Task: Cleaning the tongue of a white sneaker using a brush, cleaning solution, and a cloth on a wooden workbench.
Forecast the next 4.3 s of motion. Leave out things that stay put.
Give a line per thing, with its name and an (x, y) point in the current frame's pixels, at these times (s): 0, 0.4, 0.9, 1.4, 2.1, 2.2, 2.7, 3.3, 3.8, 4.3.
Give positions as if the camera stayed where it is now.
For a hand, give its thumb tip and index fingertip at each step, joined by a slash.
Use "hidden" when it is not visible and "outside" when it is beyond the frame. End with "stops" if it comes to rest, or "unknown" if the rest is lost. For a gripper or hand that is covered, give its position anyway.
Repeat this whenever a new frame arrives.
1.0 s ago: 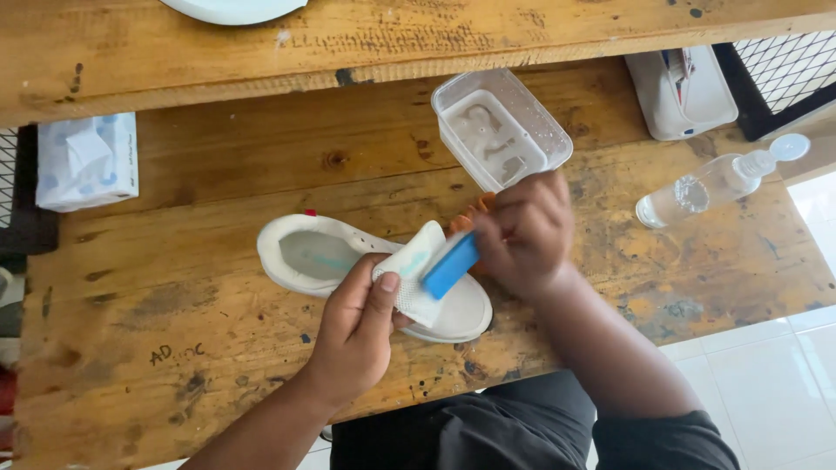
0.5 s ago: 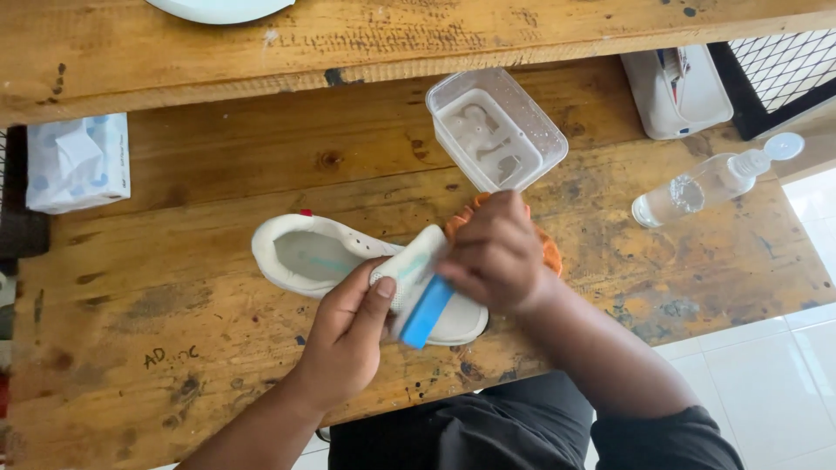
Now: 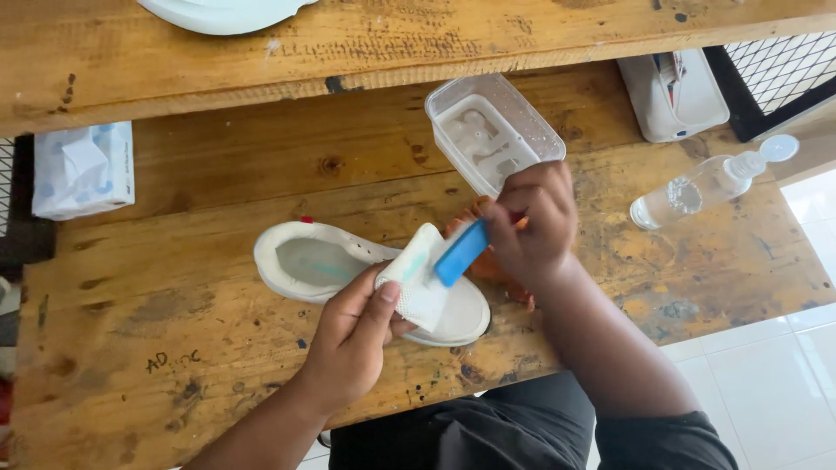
blue scrub brush: (461, 253) (435, 286) (436, 301) (460, 257) (452, 284) (419, 354) (467, 261) (433, 312) (460, 268) (430, 342)
right hand: (475, 216)/(491, 220) (453, 238)/(471, 238) (448, 260)/(463, 251) (478, 215)/(496, 224) (475, 233)/(486, 240) (434, 292)/(447, 282) (463, 219)/(491, 231) (445, 262)/(466, 263) (474, 221)/(495, 231) (438, 279)/(459, 275)

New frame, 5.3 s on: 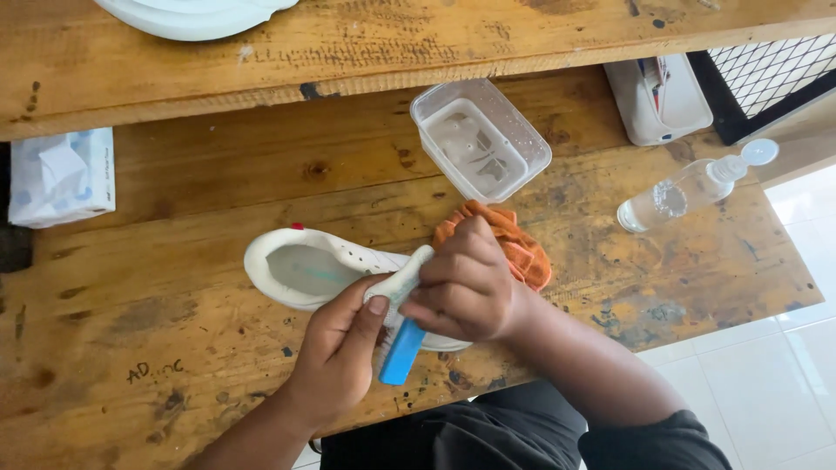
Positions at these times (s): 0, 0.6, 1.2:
blue scrub brush: (402, 351) (448, 265) (458, 257)
right hand: (418, 291)/(438, 278) (473, 210)/(491, 225) (462, 219)/(487, 231)

